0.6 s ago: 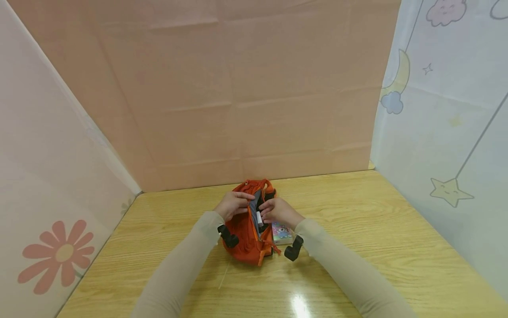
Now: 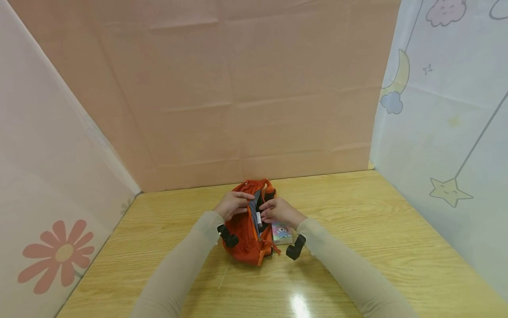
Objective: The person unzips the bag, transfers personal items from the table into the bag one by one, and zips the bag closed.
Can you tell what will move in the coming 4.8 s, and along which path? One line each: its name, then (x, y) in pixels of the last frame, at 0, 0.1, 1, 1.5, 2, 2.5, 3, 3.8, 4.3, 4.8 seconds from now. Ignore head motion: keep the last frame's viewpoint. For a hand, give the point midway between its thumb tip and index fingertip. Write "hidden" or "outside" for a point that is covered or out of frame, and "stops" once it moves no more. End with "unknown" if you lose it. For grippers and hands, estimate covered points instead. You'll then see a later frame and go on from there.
colorful tissue pack: (282, 231) (282, 231) (282, 231) (282, 231) (280, 231) (281, 230) (282, 225) (271, 211) stops
right hand: (265, 213) (267, 213) (291, 215) (287, 227) (285, 231) (285, 231) (288, 221) (279, 204) (276, 205) (275, 209)

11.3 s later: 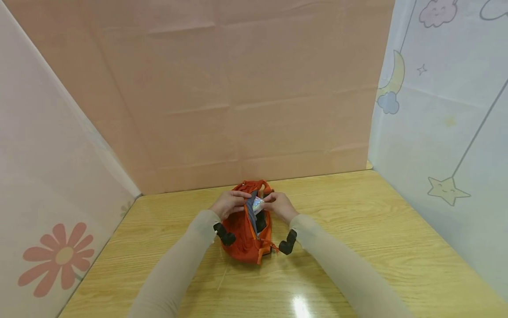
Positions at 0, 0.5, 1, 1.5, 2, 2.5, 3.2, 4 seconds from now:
left hand: (252, 199) (252, 199) (252, 198) (253, 199) (251, 199) (256, 196) (270, 211) (264, 251)
right hand: (265, 205) (262, 207) (258, 210) (262, 210) (280, 204) (286, 207) stops

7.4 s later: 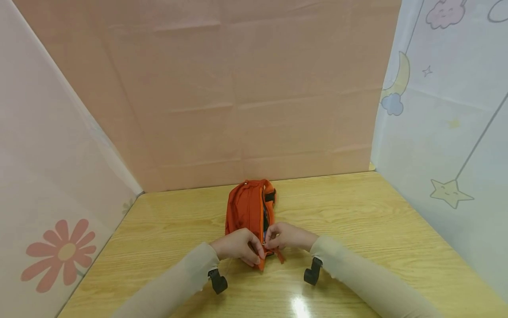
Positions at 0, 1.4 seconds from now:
right hand: (270, 250) (274, 226)

